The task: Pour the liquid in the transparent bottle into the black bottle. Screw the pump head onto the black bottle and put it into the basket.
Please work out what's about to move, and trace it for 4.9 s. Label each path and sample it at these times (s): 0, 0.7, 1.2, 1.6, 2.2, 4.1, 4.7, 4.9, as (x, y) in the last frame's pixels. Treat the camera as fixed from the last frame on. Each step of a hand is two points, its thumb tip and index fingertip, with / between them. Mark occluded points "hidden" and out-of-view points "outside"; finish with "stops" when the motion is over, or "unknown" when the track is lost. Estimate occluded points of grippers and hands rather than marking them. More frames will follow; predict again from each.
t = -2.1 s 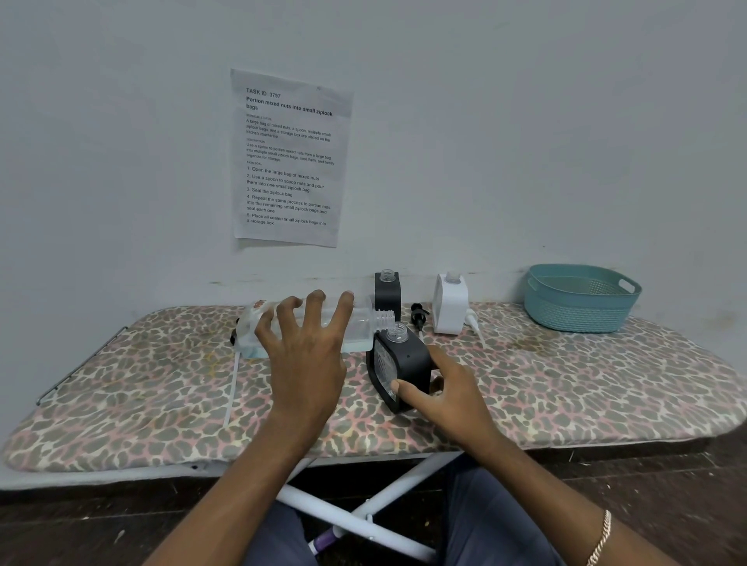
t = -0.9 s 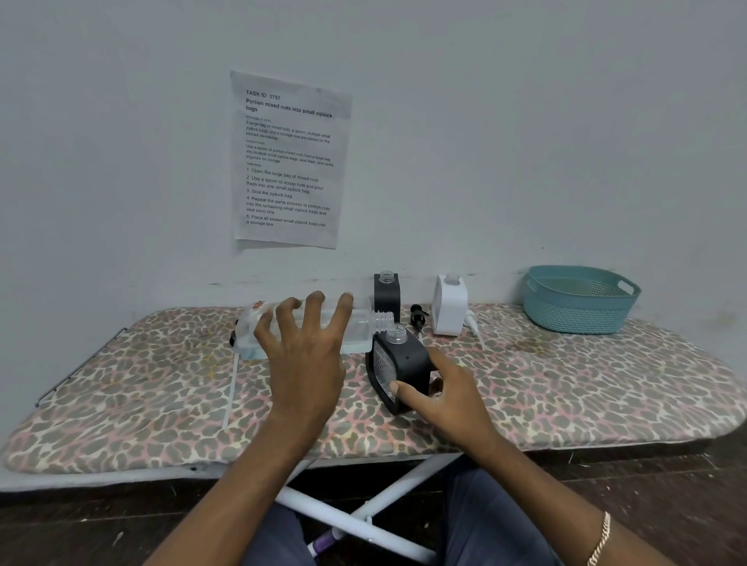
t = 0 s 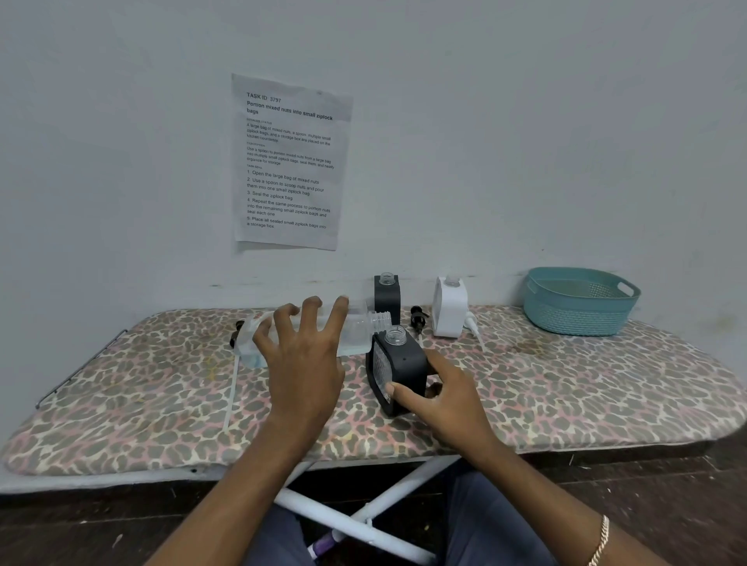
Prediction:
transparent plastic bottle: (310, 337) (277, 328) stops
black square bottle: (397, 371) (394, 371) (393, 372) (393, 371) (380, 364) (352, 363) stops
black pump head: hidden (352, 319) (352, 319) (352, 319) (352, 319) (349, 317) (336, 231) (355, 241)
left hand: (313, 365)/(333, 303) (296, 324)/(258, 305) (304, 333)/(262, 313) (318, 323)/(231, 297) (399, 380)/(356, 341) (359, 380)/(336, 372) stops
right hand: (391, 386)/(403, 356) (385, 386)/(401, 354) (381, 388)/(400, 354) (376, 390)/(399, 350) (362, 393)/(381, 363) (341, 307)/(346, 308) (337, 234)/(340, 233) (361, 245)/(357, 237)

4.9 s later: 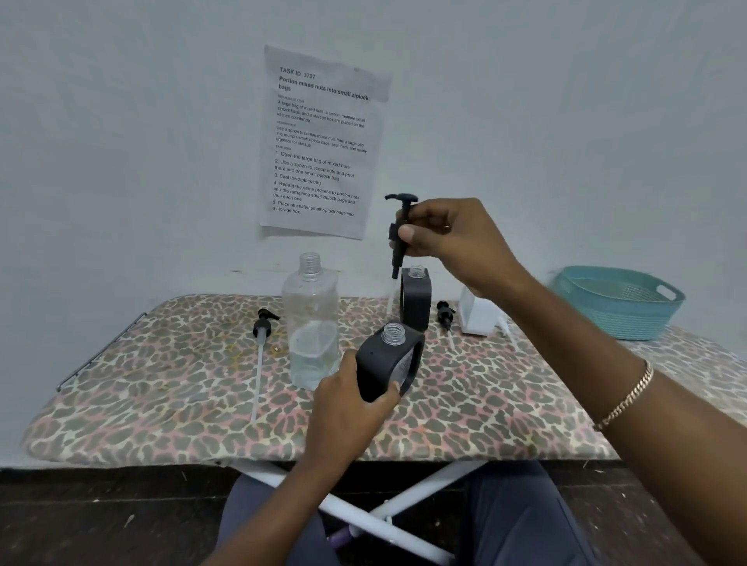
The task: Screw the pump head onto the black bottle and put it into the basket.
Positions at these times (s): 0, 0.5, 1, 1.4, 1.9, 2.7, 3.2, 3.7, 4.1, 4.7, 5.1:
black pump head: (400, 230) (398, 287) (400, 317) stops
right hand: (405, 235)/(400, 226) (400, 294)/(395, 280) (398, 327)/(394, 314) (382, 338)/(407, 328) (401, 340)/(396, 316) (388, 342)/(399, 319) (386, 340)/(407, 324) (400, 336)/(398, 318) (397, 336)/(390, 317) (393, 340)/(396, 321) (392, 338)/(402, 320)

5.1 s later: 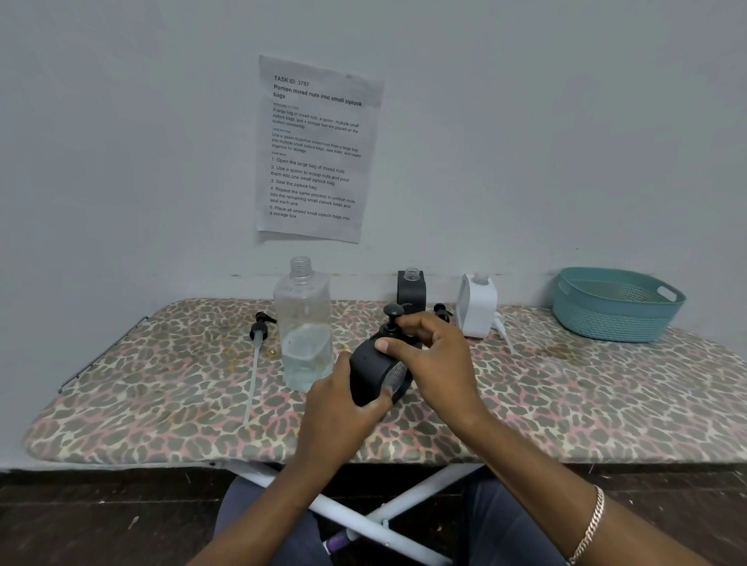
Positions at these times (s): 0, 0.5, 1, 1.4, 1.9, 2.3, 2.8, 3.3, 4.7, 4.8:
black square bottle: (382, 370) (381, 371) (380, 370) (411, 350) (528, 292) (622, 232) (639, 255) (632, 292) (638, 285) (641, 290)
black pump head: (392, 323) (390, 323) (389, 321) (407, 289) (529, 232) (637, 178) (655, 215) (638, 270) (654, 266) (652, 268)
left hand: (392, 384)/(369, 365) (389, 386)/(368, 367) (393, 386)/(373, 364) (413, 364)/(403, 321) (517, 296)/(519, 257) (606, 230)/(607, 209) (624, 237)/(601, 222) (618, 295)/(624, 288) (620, 294)/(597, 264) (600, 302)/(581, 272)
right hand: (381, 340)/(392, 322) (382, 338)/(390, 317) (381, 337)/(389, 313) (426, 332)/(417, 287) (564, 268)/(549, 259) (658, 208)/(658, 205) (659, 232)/(674, 237) (633, 283)/(668, 291) (627, 276)/(642, 277) (614, 277)/(634, 269)

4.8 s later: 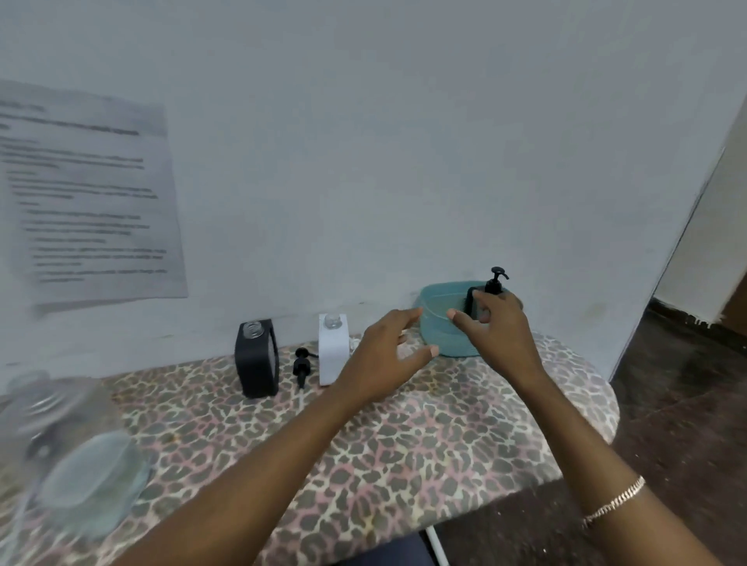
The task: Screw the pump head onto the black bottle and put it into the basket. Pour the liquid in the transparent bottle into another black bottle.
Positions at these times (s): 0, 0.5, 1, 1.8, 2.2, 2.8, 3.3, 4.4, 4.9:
transparent plastic bottle: (72, 455) (72, 455) (72, 455) (68, 437) (75, 435) (134, 437) (158, 442) (149, 448) (140, 446)
black square bottle: (257, 358) (257, 358) (257, 358) (251, 360) (247, 367) (251, 445) (254, 462) (242, 478) (243, 476)
left hand: (436, 345)/(421, 309) (303, 407)/(282, 355) (116, 470)/(97, 455) (102, 461)/(32, 435) (100, 458)/(37, 435) (140, 470)/(83, 431) (153, 486)/(110, 431) (141, 497)/(112, 430) (117, 493)/(108, 421)
right hand: (451, 311)/(471, 295) (321, 355)/(343, 328) (221, 376)/(252, 349) (226, 364)/(263, 349) (235, 370)/(258, 362) (241, 455)/(262, 429) (240, 492)/(264, 450) (218, 513)/(245, 466) (223, 510)/(246, 470)

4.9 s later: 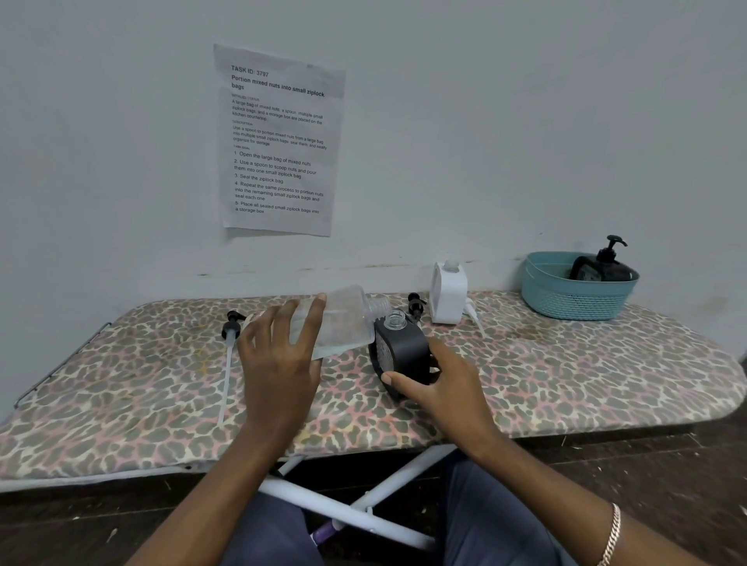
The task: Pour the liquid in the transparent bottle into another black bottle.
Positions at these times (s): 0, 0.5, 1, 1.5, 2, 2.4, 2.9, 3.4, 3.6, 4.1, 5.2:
left hand: (301, 357)/(310, 296) (293, 354)/(313, 292) (290, 351)/(313, 290) (288, 350)/(313, 289) (285, 347)/(313, 288) (283, 345)/(312, 286) stops

